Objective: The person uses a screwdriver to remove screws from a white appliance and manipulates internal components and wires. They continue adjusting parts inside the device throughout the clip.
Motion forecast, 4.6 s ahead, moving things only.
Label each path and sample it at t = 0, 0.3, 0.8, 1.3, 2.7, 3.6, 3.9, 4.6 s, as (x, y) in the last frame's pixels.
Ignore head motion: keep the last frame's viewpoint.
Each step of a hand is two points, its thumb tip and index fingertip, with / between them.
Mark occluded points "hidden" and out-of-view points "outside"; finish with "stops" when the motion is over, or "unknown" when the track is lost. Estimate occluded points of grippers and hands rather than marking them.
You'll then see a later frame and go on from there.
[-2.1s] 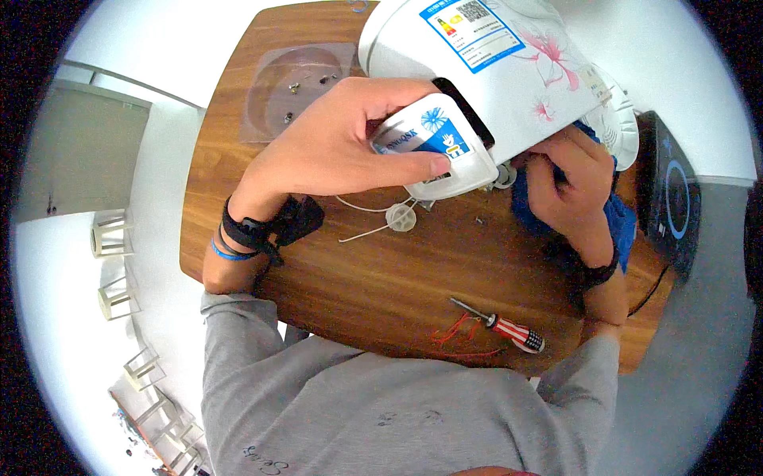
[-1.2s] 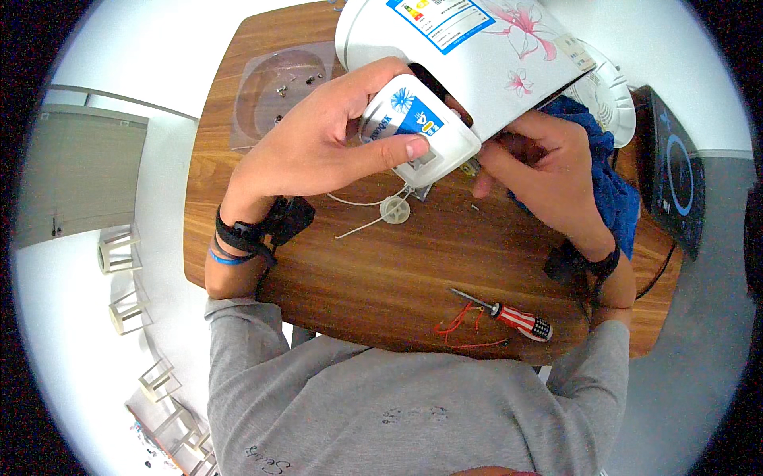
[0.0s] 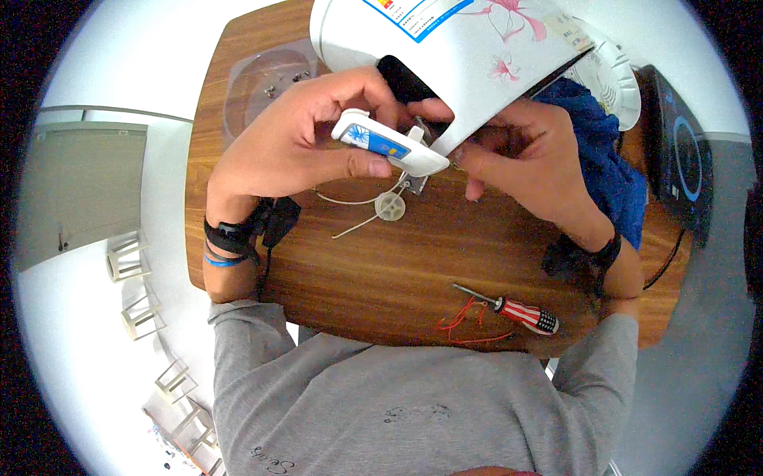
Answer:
white rice cooker with pink flowers: (451, 39) (452, 45) (452, 48) (450, 48) (441, 57) (445, 65) (443, 65) (437, 61)
white control panel with blue label: (389, 144) (385, 154) (383, 147) (373, 145) (365, 139) (376, 136) (385, 132) (385, 131)
left hand: (386, 177)/(391, 135) (378, 172)/(388, 137) (372, 179)/(379, 133) (377, 177)/(355, 130) (373, 157)/(363, 118) (373, 159)/(369, 113) (385, 160)/(378, 106) (383, 155)/(386, 117)

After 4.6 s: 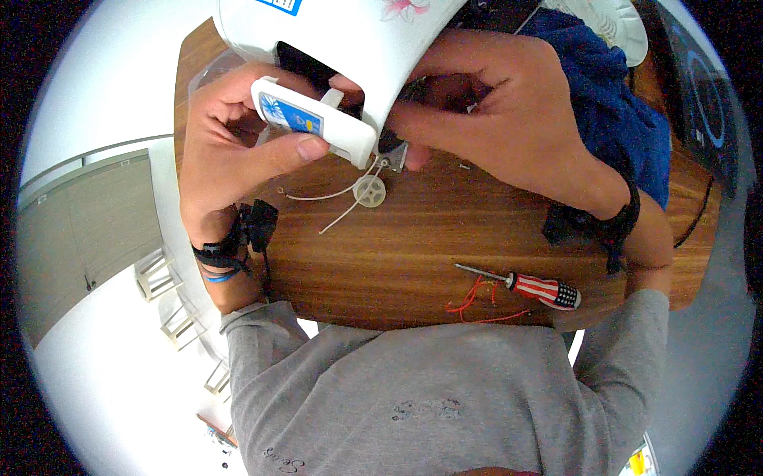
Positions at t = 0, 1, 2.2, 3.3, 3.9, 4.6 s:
white rice cooker with pink flowers: (352, 20) (361, 24) (339, 16) (365, 24) (352, 28) (358, 35)
white control panel with blue label: (314, 121) (317, 125) (306, 138) (324, 128) (318, 148) (313, 153)
left hand: (319, 150)/(310, 105) (324, 162)/(314, 113) (314, 178)/(297, 126) (328, 163)/(316, 115) (329, 168)/(309, 123) (322, 177)/(305, 131)
right hand: (397, 118)/(380, 89) (400, 132)/(387, 97) (395, 118)/(382, 85) (403, 123)/(384, 86) (392, 130)/(371, 94) (407, 129)/(399, 97)

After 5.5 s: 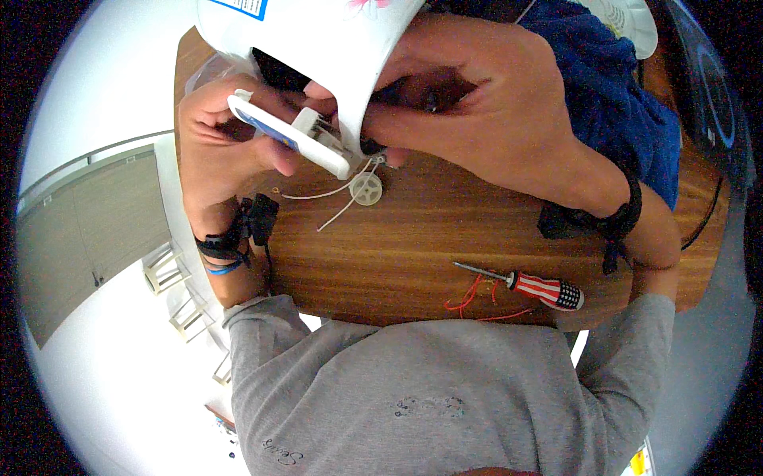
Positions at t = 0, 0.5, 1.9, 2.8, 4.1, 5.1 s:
white rice cooker with pink flowers: (314, 18) (318, 12) outside outside outside outside
white control panel with blue label: (292, 134) (296, 119) (290, 109) (292, 108) (294, 107) (286, 93)
left hand: (303, 170)/(285, 119) (302, 160)/(294, 105) (296, 134)/(303, 76) (304, 144)/(302, 66) (300, 144)/(307, 79) (291, 120)/(293, 76)
right hand: (370, 125)/(356, 89) (373, 109)/(353, 70) (380, 126)/(366, 79) (367, 138)/(351, 44) (374, 143)/(361, 72) (386, 133)/(367, 47)

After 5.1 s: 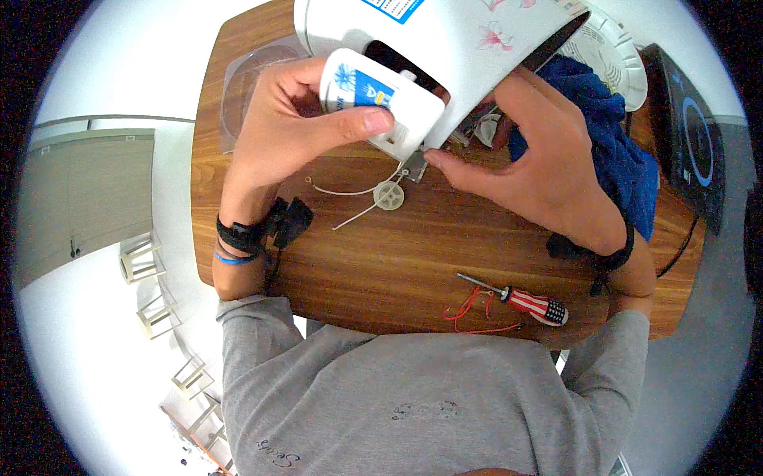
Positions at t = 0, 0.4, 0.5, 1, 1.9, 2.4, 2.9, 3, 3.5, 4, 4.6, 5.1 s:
white rice cooker with pink flowers: (444, 27) (447, 30) (449, 31) (459, 36) (452, 35) (452, 35) (452, 35) (452, 35) (446, 34) (434, 41) (428, 50) (426, 55)
white control panel with blue label: (381, 102) (378, 104) (379, 104) (403, 120) (406, 124) (394, 124) (364, 128) (364, 127) (352, 135) (336, 131) (336, 135) (335, 138)
stars-and-stripes screwdriver: (519, 299) (519, 299) (519, 299) (519, 299) (519, 299) (512, 303) (521, 250) (542, 212) (541, 95) (501, 101) (496, 114) (493, 121)
left hand: (383, 124)/(388, 92) (375, 127)/(382, 93) (375, 127)/(383, 93) (399, 154)/(404, 112) (405, 139)/(413, 115) (396, 144)/(407, 111) (362, 150)/(376, 109) (363, 154)/(376, 112) (353, 166)/(365, 131) (336, 165)/(344, 129) stops
right hand: (443, 152)/(452, 89) (457, 148)/(462, 93) (460, 147)/(465, 92) (473, 151)/(474, 85) (508, 159)/(523, 114) (520, 308)/(516, 279) (531, 260)/(516, 232) (545, 217)/(528, 187) (550, 128)/(520, 92) (554, 120)/(523, 80) (519, 124)/(515, 96) (516, 128)/(513, 101)

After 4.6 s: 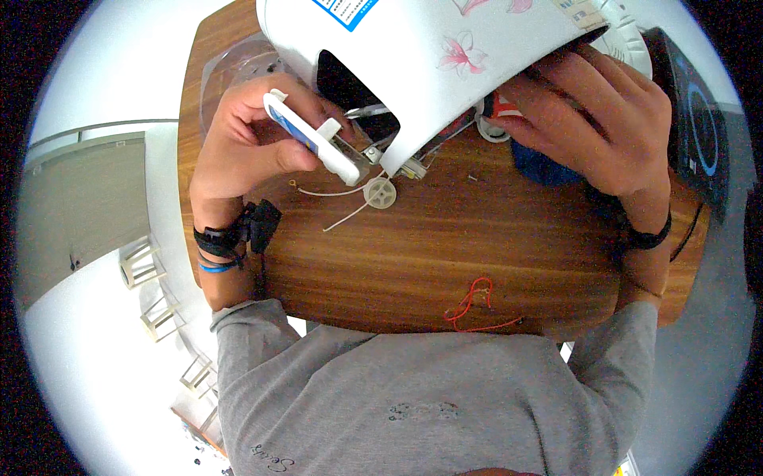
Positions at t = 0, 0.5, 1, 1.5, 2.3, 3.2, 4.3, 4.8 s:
white rice cooker with pink flowers: (411, 32) (410, 38) (409, 43) (412, 42) (409, 44) (401, 45) (395, 57) (397, 58)
stars-and-stripes screwdriver: (497, 106) (492, 113) (489, 116) (485, 115) (489, 115) (488, 113) (478, 117) (476, 122)
left hand: (313, 172)/(314, 132) (317, 172)/(317, 129) (317, 176)/(319, 138) (321, 176)/(322, 128) (319, 174)/(325, 121) (315, 167)/(320, 114) (322, 173)/(311, 124) (322, 170)/(307, 122)
right hand: (522, 113)/(517, 82) (518, 117)/(515, 88) (512, 127)/(507, 93) (512, 128)/(501, 94) (520, 115)/(511, 88) (520, 119)/(518, 87) (520, 125)/(504, 88) (522, 113)/(506, 84)

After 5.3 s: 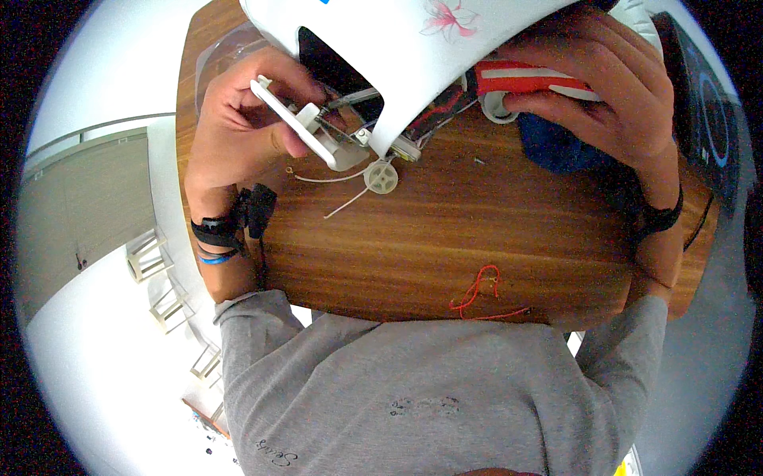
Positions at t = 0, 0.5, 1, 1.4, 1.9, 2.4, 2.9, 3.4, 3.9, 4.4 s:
white rice cooker with pink flowers: (391, 21) (390, 23) (389, 28) (396, 31) (392, 30) (393, 28) (400, 33) (453, 30) (442, 9) outside
white control panel with blue label: (297, 123) (296, 124) (296, 130) (303, 133) (300, 125) (307, 120) (307, 134) (392, 161) (393, 165) (489, 144)
stars-and-stripes screwdriver: (491, 77) (490, 77) (486, 81) (492, 91) (503, 91) (533, 132) (528, 155) (554, 136) (568, 129) hidden
left hand: (311, 151)/(308, 91) (311, 153)/(312, 100) (316, 153)/(302, 104) (324, 151)/(301, 111) (313, 151)/(320, 88) (310, 156)/(322, 100) (320, 162)/(324, 106) (391, 190)/(402, 140) (387, 197)/(395, 140) (433, 194)/(454, 133)
right hand: (521, 94)/(516, 36) (525, 82)/(519, 48) (538, 95)/(527, 41) (533, 116)/(524, 61) (540, 117)/(528, 65) (561, 159)/(553, 119) (559, 166)/(546, 134) (554, 143)/(534, 109) (556, 145)/(569, 107) (515, 151)/(501, 109)

